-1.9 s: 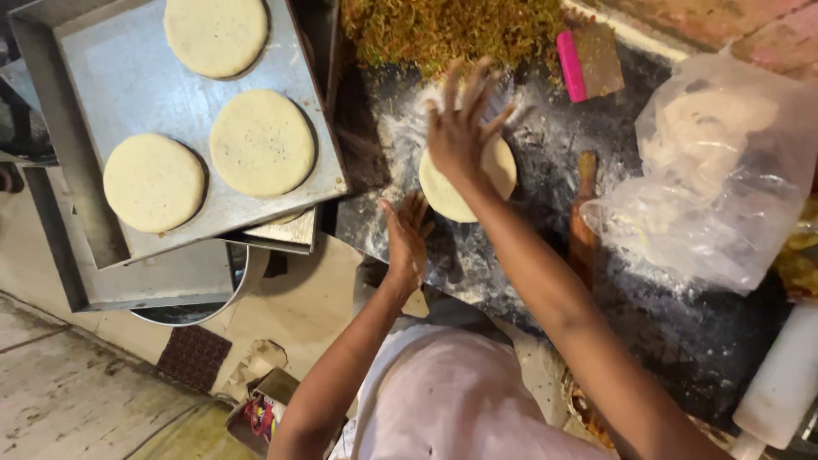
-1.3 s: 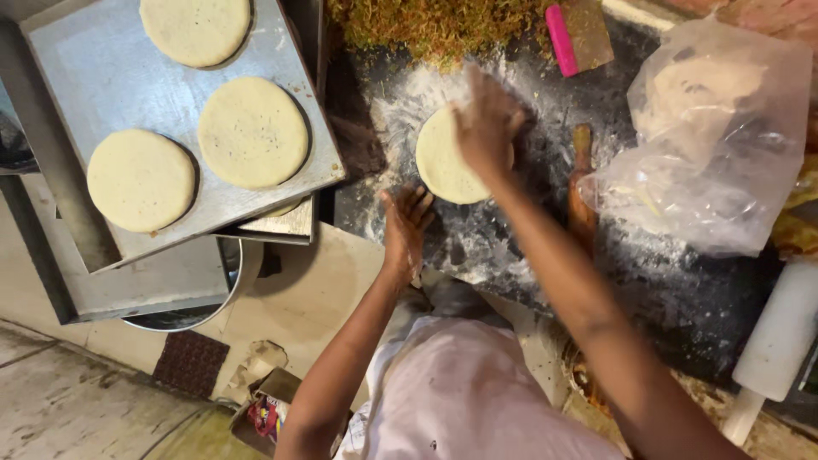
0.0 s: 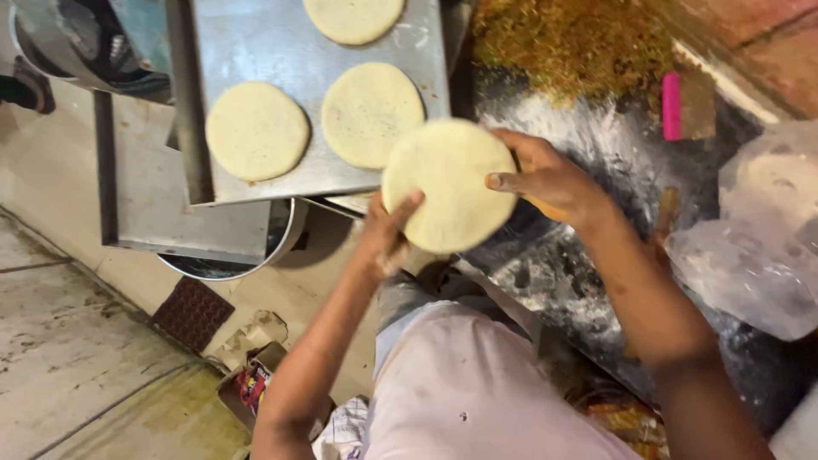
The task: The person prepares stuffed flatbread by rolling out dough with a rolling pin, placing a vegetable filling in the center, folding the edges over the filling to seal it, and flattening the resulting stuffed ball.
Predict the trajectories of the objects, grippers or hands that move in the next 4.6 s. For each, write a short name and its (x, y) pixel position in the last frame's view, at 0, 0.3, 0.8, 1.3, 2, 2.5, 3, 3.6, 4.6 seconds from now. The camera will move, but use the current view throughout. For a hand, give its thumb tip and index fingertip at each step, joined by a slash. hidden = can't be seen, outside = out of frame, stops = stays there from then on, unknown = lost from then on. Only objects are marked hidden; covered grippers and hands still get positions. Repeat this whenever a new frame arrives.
round stuffed flatbread: (449, 185) (313, 95) (262, 17) (232, 11) (232, 11) (232, 11) (232, 11) (232, 11) hidden
square metal baking tray: (173, 192) (173, 192) (173, 192) (173, 192) (173, 192) (184, 180) (193, 193) outside (326, 35)
left hand: (418, 195)/(418, 178) (278, 96)/(289, 85) (247, 78)/(239, 68) (281, 90)/(251, 44) (149, 215)/(136, 210) (112, 193)/(76, 187) (105, 172)/(91, 177) outside outside
right hand: (483, 186)/(469, 154) (326, 82)/(323, 58) (287, 12)/outside (269, 90)/(254, 43) (348, 92)/(352, 95) (354, 95)/(370, 82) (340, 102)/(349, 76) (336, 106)/(335, 97) (423, 147)/(454, 110)

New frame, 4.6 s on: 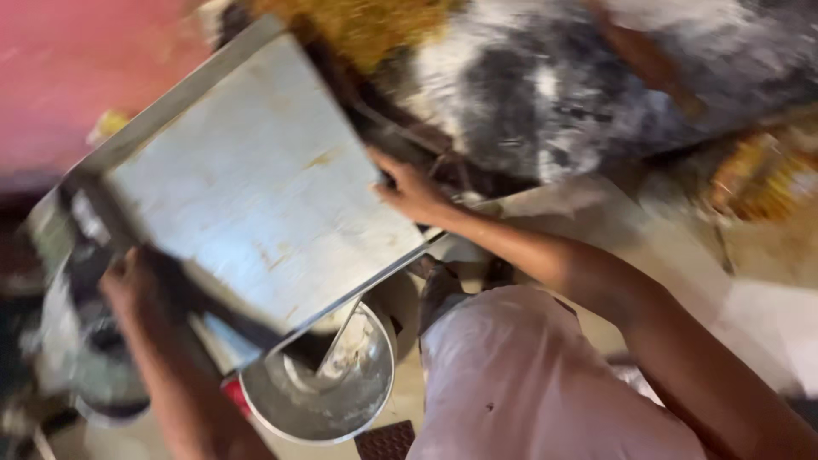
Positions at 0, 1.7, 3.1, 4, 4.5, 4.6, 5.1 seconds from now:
square metal baking tray: (249, 198) (225, 169) stops
wooden rolling pin: (642, 55) (562, 103) (429, 120) (488, 118) (472, 86) (479, 84) (495, 160)
piece of pale yellow dough: hidden outside (531, 48) (545, 48) (524, 50) (527, 30) (518, 53)
left hand: (139, 252)/(151, 261) (607, 17)/outside (467, 131)/(442, 115) (527, 79)/(506, 52) outside/(462, 4) (505, 25)/(469, 21) (508, 138)/(499, 110)
right hand: (384, 188)/(376, 145) outside (523, 60)/(510, 2) outside outside outside (520, 21)/outside

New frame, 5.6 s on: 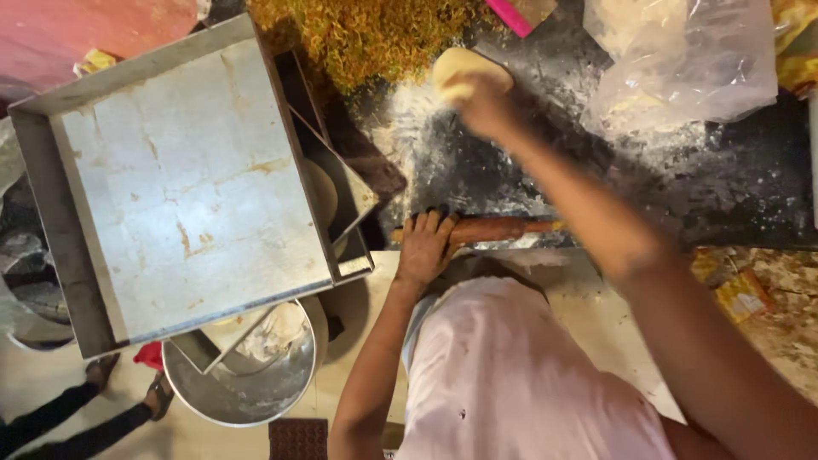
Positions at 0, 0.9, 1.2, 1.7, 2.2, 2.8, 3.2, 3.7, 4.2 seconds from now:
wooden rolling pin: (483, 230) (479, 170) (464, 118) (475, 213) (492, 235) (488, 131) (488, 149) (487, 216) (488, 218)
piece of pale yellow dough: (470, 77) (472, 135) (467, 146) (472, 149) (482, 155) (488, 130) (488, 127) (474, 141) (470, 144)
left hand: (461, 243)/(454, 213) (467, 187)/(446, 161) (437, 78)/(414, 81) (457, 226)/(442, 199) (477, 252)/(462, 225) (476, 135)/(444, 124) (472, 158)/(443, 138) (469, 229)/(449, 202) (469, 232)/(448, 207)
right hand: (441, 99)/(436, 89) (529, 136)/(529, 132) (501, 57)/(504, 60) (518, 144)/(521, 130) (491, 127)/(488, 99) (523, 84)/(526, 87) (535, 107)/(538, 107) (476, 119)/(487, 93) (489, 109)/(482, 109)

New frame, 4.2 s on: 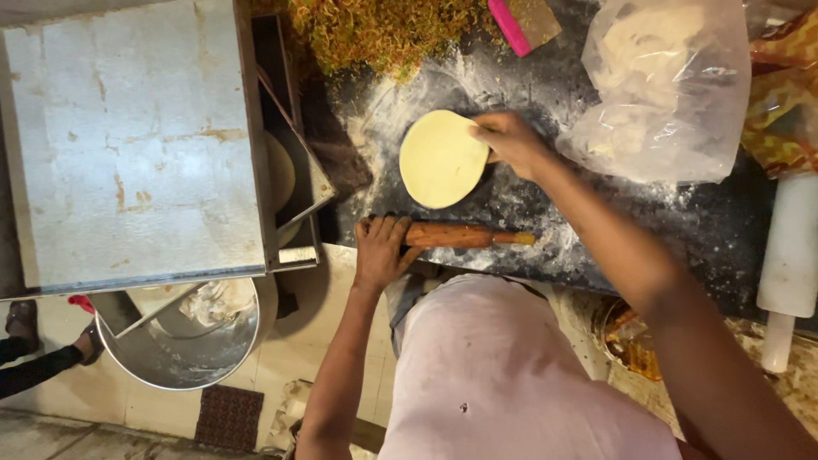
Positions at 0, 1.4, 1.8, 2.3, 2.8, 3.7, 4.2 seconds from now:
wooden rolling pin: (447, 235) (435, 117) (455, 226) (573, 151) (573, 139) stops
piece of pale yellow dough: (444, 158) (443, 162) (445, 155) (458, 149) (467, 159) (357, 88) (435, 129)
left hand: (422, 246)/(407, 217) (395, 79)/(377, 76) (427, 223)/(419, 192) (462, 114)/(452, 79) (468, 134)/(472, 114) (363, 84)/(362, 50) (410, 128)/(432, 101)
right hand: (468, 128)/(463, 126) (481, 59)/(487, 64) (501, 211)/(505, 211) (576, 189)/(601, 197) (673, 105)/(672, 99) (656, 173)/(670, 157) (461, 158)/(505, 107)

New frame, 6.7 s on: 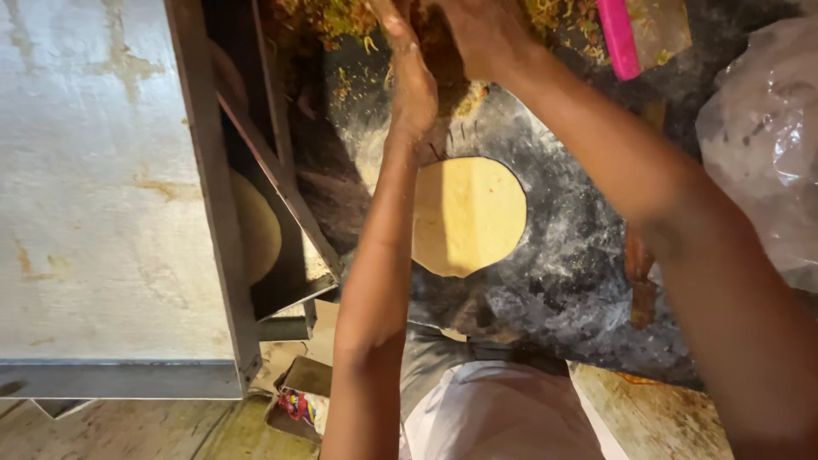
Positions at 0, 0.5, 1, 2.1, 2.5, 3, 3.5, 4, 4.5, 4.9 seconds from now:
piece of pale yellow dough: (465, 216) (465, 216) (465, 216) (465, 216) (465, 216) (465, 216) (465, 216) (489, 219) (483, 207) (489, 218)
handful of vegetable filling: hidden hidden (550, 74) (493, 237) (485, 256) (511, 250) (493, 248) (493, 248) (499, 252) (509, 271)
left hand: (391, 35)/outside (436, 184)/(381, 143) (447, 223)/(423, 173) (475, 256)/(509, 216) (492, 251)/(521, 215) (500, 266)/(528, 224) (560, 109)/(547, 62) (474, 239)/(455, 226) (465, 239)/(461, 233) (470, 259)/(469, 249)

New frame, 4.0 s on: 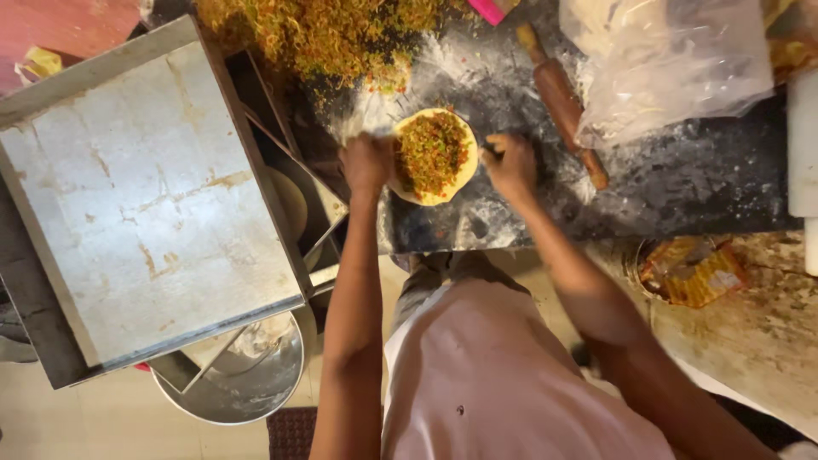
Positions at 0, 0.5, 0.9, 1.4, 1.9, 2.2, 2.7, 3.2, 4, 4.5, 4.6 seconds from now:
piece of pale yellow dough: (431, 156) (426, 154) (427, 152) (422, 149) (419, 149) (418, 147) (417, 144) (421, 151) (427, 158) stops
handful of vegetable filling: (431, 153) (429, 155) (431, 153) (423, 147) (418, 144) (418, 137) (415, 137) (422, 148) (420, 172) stops
left hand: (388, 135)/(376, 138) (395, 151)/(393, 152) (388, 144)/(387, 141) (417, 139)/(409, 134) (418, 142)/(409, 135) (415, 142)/(409, 135) (411, 136)/(403, 128) (417, 137)/(411, 122) (414, 137)/(416, 129) (416, 132)/(414, 125) (416, 130)/(413, 124)
right hand: (477, 146)/(484, 136) (464, 150)/(466, 143) (476, 144)/(475, 135) (428, 144)/(425, 134) (424, 113)/(406, 100) (412, 79)/(393, 64) (396, 102)/(384, 104) (434, 109)/(413, 116) (452, 123)/(435, 112) (446, 129)/(432, 115) (445, 135)/(428, 117)

